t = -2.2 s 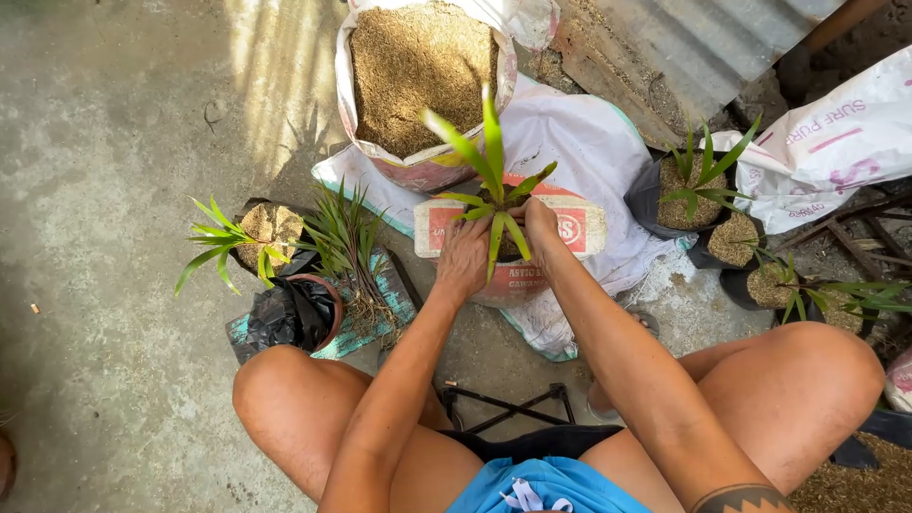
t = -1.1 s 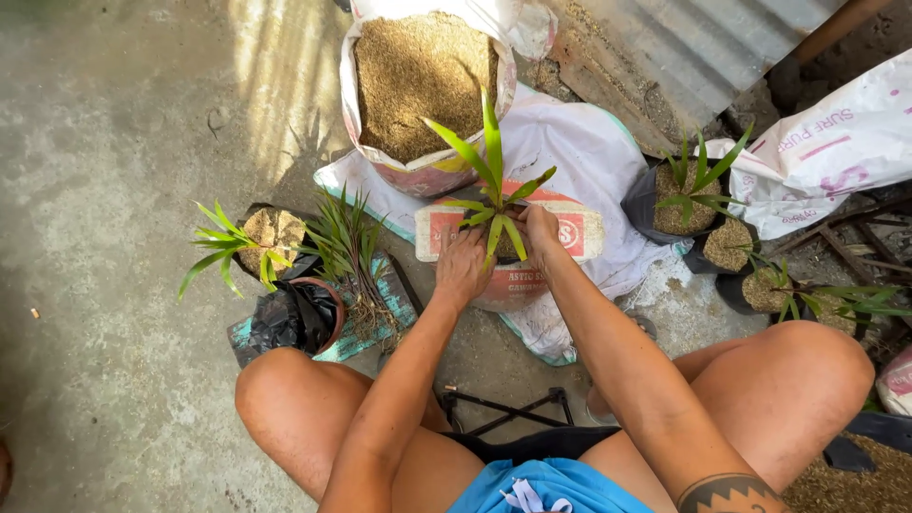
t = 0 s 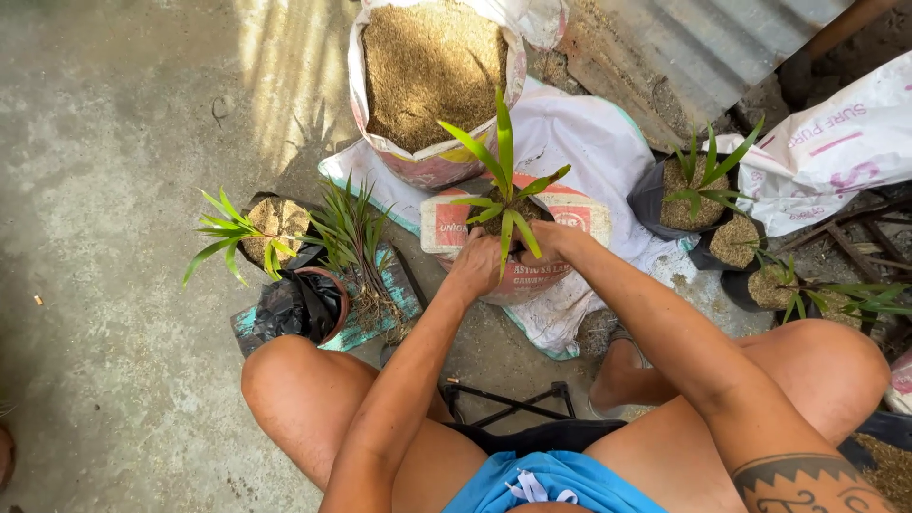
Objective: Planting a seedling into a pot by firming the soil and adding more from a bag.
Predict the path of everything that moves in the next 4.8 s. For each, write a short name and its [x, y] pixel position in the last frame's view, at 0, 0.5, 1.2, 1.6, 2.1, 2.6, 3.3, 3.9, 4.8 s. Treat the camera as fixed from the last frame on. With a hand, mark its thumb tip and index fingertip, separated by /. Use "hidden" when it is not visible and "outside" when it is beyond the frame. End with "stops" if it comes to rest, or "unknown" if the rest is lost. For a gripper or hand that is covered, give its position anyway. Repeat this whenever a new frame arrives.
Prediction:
left hand: [506, 254]/[502, 264] [507, 270]/[501, 219] [497, 272]/[502, 231] [501, 250]/[501, 254] [496, 252]/[499, 253] [489, 270]/[498, 226] [485, 248]/[480, 242] [501, 243]/[512, 225] [510, 236]/[512, 217]
right hand: [521, 266]/[524, 260] [500, 268]/[516, 219] [509, 273]/[516, 225] [513, 257]/[508, 248] [512, 259]/[501, 236] [499, 275]/[521, 224] [541, 254]/[543, 254] [540, 172]/[526, 160] [428, 113]/[446, 95]

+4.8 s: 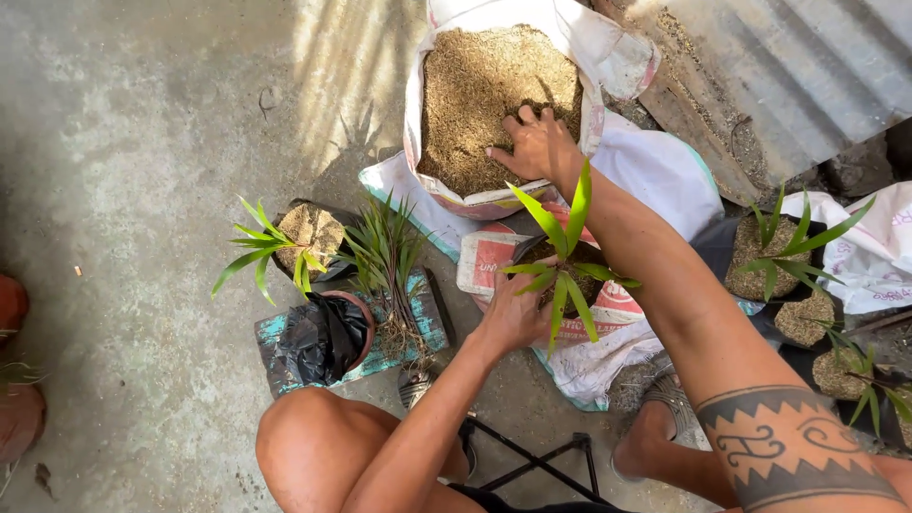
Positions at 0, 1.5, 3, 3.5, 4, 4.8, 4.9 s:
left hand: [559, 298]/[564, 278] [529, 291]/[555, 276] [536, 313]/[536, 314] [537, 312]/[536, 310] [539, 316]/[535, 311] [542, 309]/[542, 306] [544, 312]/[544, 310]
right hand: [486, 149]/[507, 127] [574, 258]/[568, 262] [561, 246]/[587, 247] [561, 254]/[565, 255] [567, 266]/[572, 272] [577, 272]/[571, 263] [575, 265]/[571, 258]

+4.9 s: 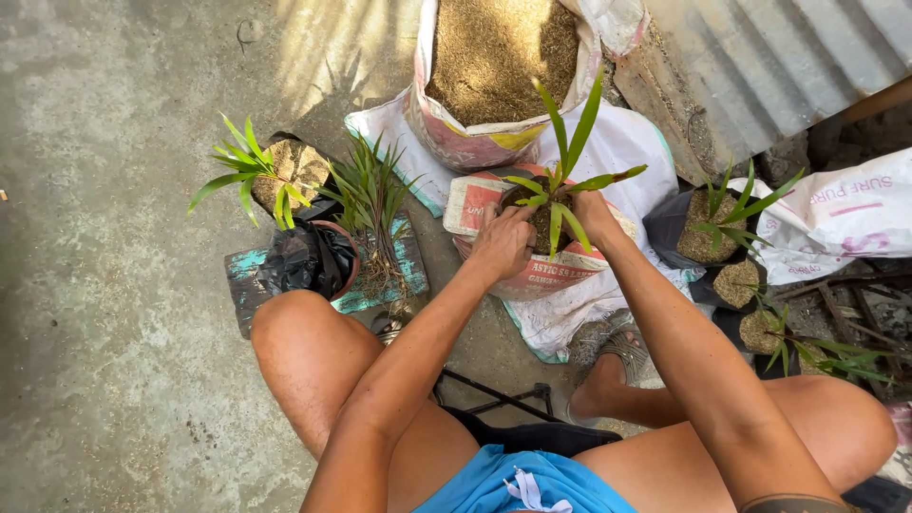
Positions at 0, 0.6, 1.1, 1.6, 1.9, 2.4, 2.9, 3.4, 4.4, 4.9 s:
right hand: [556, 212]/[552, 207] [565, 221]/[555, 214] [565, 199]/[562, 194] [564, 196]/[562, 220] [557, 214]/[545, 212] [565, 216]/[553, 215] [561, 211]/[555, 212] [622, 183]/[626, 178] [547, 229]/[552, 227] [556, 231]/[547, 232]

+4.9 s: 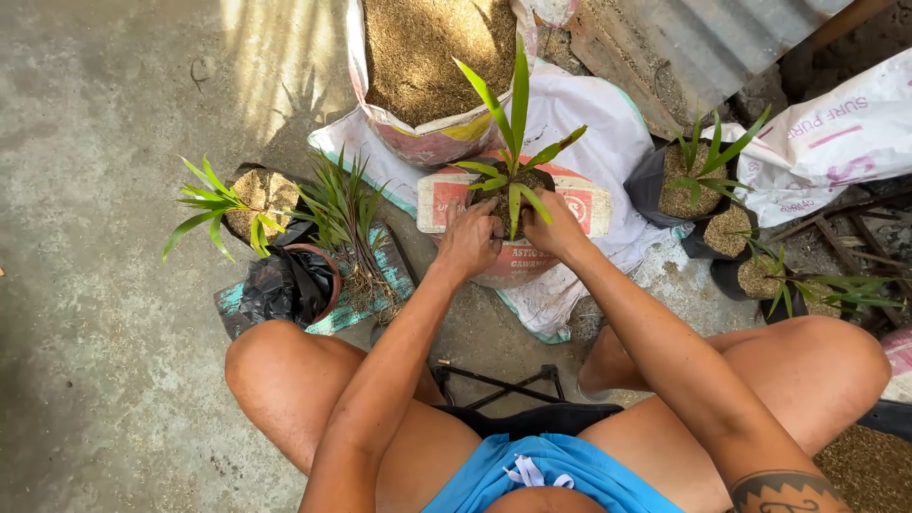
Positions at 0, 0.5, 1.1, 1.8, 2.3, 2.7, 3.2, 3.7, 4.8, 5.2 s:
left hand: [497, 241]/[496, 240] [495, 241]/[503, 221] [480, 236]/[498, 210] [476, 232]/[497, 196] [484, 232]/[504, 205] [487, 235]/[500, 215] [493, 231]/[489, 237] [489, 235]/[483, 238] [523, 245]/[525, 240] [514, 242]/[516, 239]
right hand: [524, 216]/[516, 218] [531, 214]/[514, 198] [523, 234]/[509, 208] [519, 230]/[510, 193] [525, 237]/[516, 202] [530, 226]/[530, 217] [494, 205]/[484, 208] [486, 217]/[484, 213] [513, 200]/[514, 199] [522, 195]/[518, 192]

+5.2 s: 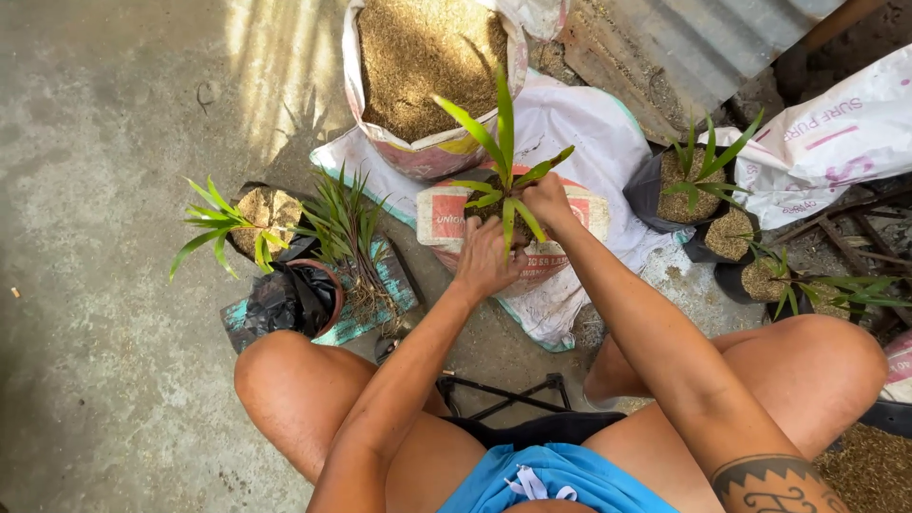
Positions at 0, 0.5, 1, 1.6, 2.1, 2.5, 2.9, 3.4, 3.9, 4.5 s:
left hand: [515, 248]/[516, 246] [477, 234]/[488, 224] [486, 248]/[486, 247] [488, 244]/[486, 228] [482, 243]/[489, 206] [495, 252]/[497, 216] [477, 272]/[492, 243] [466, 296]/[473, 276] [473, 298]/[474, 280] [469, 284]/[472, 277]
right hand: [522, 203]/[518, 199] [514, 199]/[510, 202] [516, 210]/[508, 206] [519, 199]/[515, 200] [514, 172]/[510, 177] [540, 143]/[535, 140] [488, 73]/[477, 67] [449, 89]/[460, 50] [431, 97]/[454, 81] [458, 46]/[467, 60]

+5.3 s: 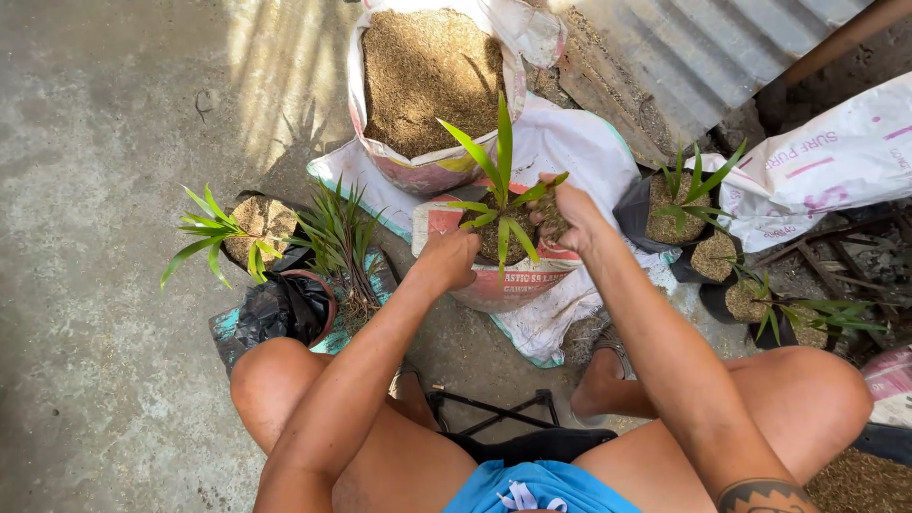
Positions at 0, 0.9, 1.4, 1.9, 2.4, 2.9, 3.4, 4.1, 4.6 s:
left hand: [467, 276]/[471, 255] [478, 268]/[491, 240] [479, 267]/[491, 240] [480, 267]/[489, 244] [479, 266]/[488, 244] [480, 268]/[488, 241] [470, 266]/[495, 226] stops
right hand: [541, 175]/[532, 194] [515, 189]/[510, 217] [516, 194]/[519, 202] [508, 211]/[515, 203] [523, 234]/[518, 226] [519, 222]/[511, 219] [534, 220]/[527, 226] [532, 241]/[517, 222] [518, 222]/[507, 201]

